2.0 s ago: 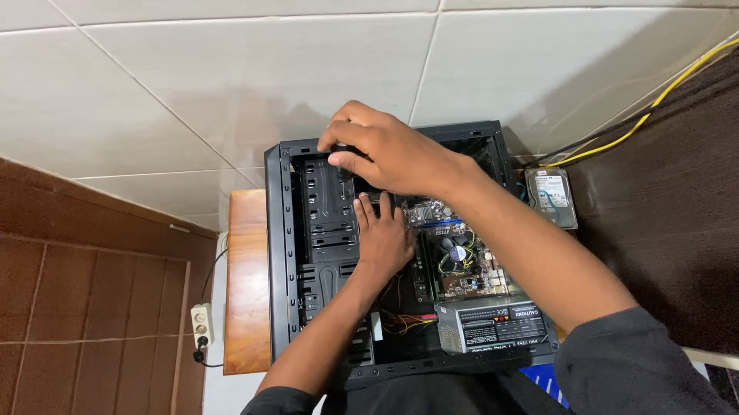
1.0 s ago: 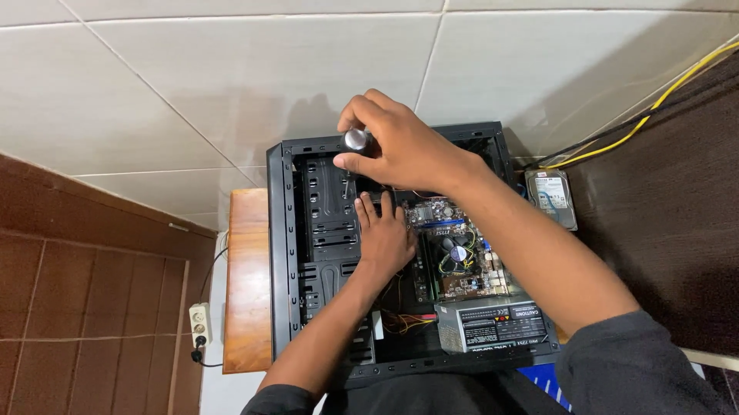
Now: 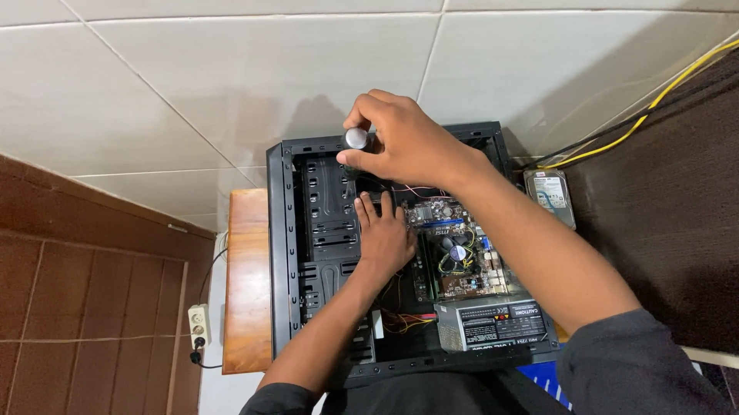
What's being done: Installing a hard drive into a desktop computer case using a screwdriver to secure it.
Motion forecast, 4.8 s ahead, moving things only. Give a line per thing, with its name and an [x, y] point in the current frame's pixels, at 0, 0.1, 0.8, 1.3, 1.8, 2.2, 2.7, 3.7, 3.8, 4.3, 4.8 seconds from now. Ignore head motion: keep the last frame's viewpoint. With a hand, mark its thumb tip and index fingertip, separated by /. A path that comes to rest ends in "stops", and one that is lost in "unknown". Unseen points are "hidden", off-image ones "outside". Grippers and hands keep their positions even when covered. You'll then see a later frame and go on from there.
right hand: [348, 156]/[354, 133] [346, 156]/[352, 132] [361, 147]/[338, 124] [365, 144]/[339, 127] [364, 145]/[335, 120] [350, 148]/[337, 125] [345, 161]/[338, 141] [354, 155]/[328, 138] [354, 155]/[327, 135] [341, 163]/[340, 139] [332, 161]/[350, 136]

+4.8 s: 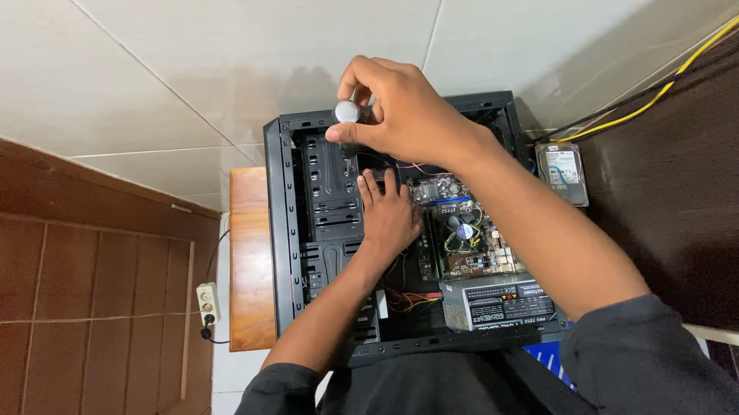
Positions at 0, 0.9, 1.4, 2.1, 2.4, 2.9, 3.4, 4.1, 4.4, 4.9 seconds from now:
left hand: [416, 213]/[401, 190] [388, 211]/[390, 191] [381, 189]/[387, 177] [392, 210]/[386, 187] [394, 214]/[387, 190] [390, 207]/[387, 191] [393, 208]/[388, 190] stops
right hand: [331, 135]/[349, 107] [359, 121]/[329, 96] [358, 115]/[329, 92] [356, 114]/[335, 93] [368, 110]/[333, 85] [333, 133]/[358, 104] [355, 123]/[342, 107] [343, 98]/[339, 77] [347, 107]/[320, 81] [356, 107]/[324, 83]

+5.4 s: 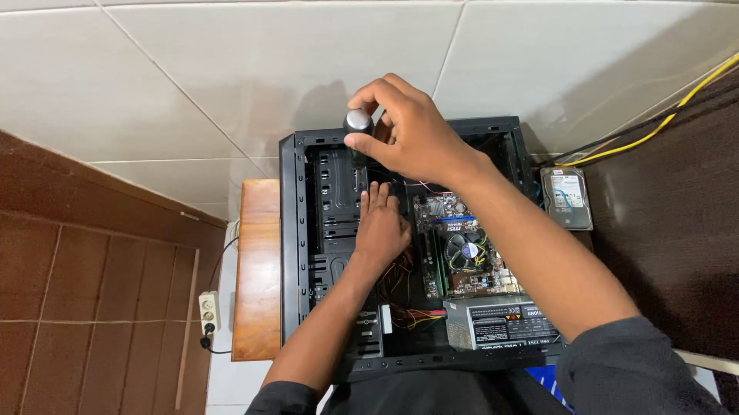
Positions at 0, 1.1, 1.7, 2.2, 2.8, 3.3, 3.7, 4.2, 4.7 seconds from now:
right hand: [350, 139]/[355, 113] [354, 127]/[352, 110] [372, 134]/[344, 117] [366, 130]/[349, 107] [366, 137]/[343, 121] [348, 143]/[345, 123] [351, 141]/[348, 119] [364, 148]/[346, 118] [355, 145]/[350, 111]

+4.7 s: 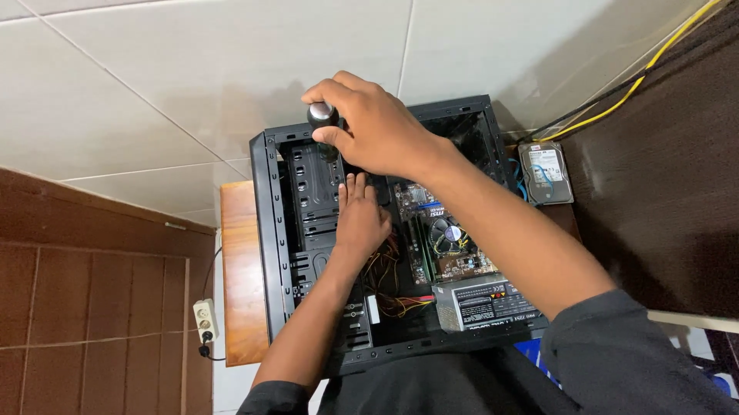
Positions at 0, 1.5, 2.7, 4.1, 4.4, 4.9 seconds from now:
green-handled screwdriver: [324, 127] [320, 128] [325, 135] [317, 144] [323, 131] [320, 120]
right hand: [318, 137]/[309, 103] [308, 128]/[305, 101] [315, 144]/[322, 110] [301, 159]/[317, 127] [302, 127]/[318, 116] [283, 142]/[300, 129]

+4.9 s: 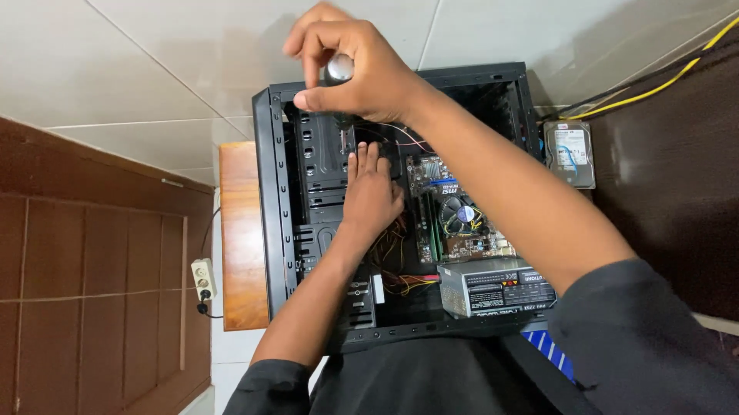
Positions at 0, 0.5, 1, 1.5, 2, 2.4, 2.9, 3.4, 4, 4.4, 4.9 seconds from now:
green-handled screwdriver: [339, 76] [343, 76] [340, 84] [326, 102] [622, 250] [560, 237] [559, 237] [558, 234] [605, 257] [638, 213] [554, 304]
left hand: [391, 189]/[385, 168] [394, 189]/[383, 158] [400, 189]/[396, 162] [398, 188]/[387, 176] [303, 231]/[283, 196] [308, 275]/[258, 222] [306, 271]/[258, 219] [307, 274]/[258, 222] [311, 274]/[263, 222] stops
right hand: [294, 100]/[314, 86] [298, 75]/[328, 109] [306, 64]/[322, 108] [270, 104]/[318, 123] [524, 187]/[556, 162] [540, 234]/[546, 223] [537, 234]/[545, 223] [536, 230]/[544, 224] [590, 203]/[593, 237] [679, 224]/[713, 237] [539, 286]/[535, 265]

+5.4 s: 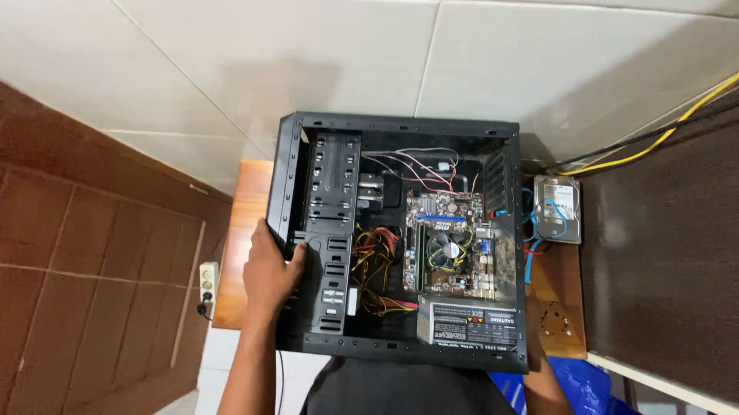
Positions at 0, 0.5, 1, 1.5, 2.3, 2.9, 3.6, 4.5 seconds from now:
green-handled screwdriver: [531, 342] [532, 327] [534, 312] [586, 296] [571, 293] [612, 297] [441, 285] [433, 320]
small metal screw: hidden hidden hidden hidden hidden hidden [377, 290] [357, 293]
left hand: [304, 246]/[262, 221] [300, 242]/[261, 222] [300, 240]/[262, 219] [298, 239]/[258, 219] [298, 242]/[260, 220] [344, 270]/[349, 251] [380, 293]/[380, 291] [358, 299]/[356, 288]
right hand: [527, 280]/[517, 280] [550, 282]/[558, 281] [523, 290]/[527, 293] [577, 325]/[578, 317] [561, 312]/[573, 309] [559, 309]/[581, 309] [431, 303]/[429, 301] [436, 341]/[438, 306]

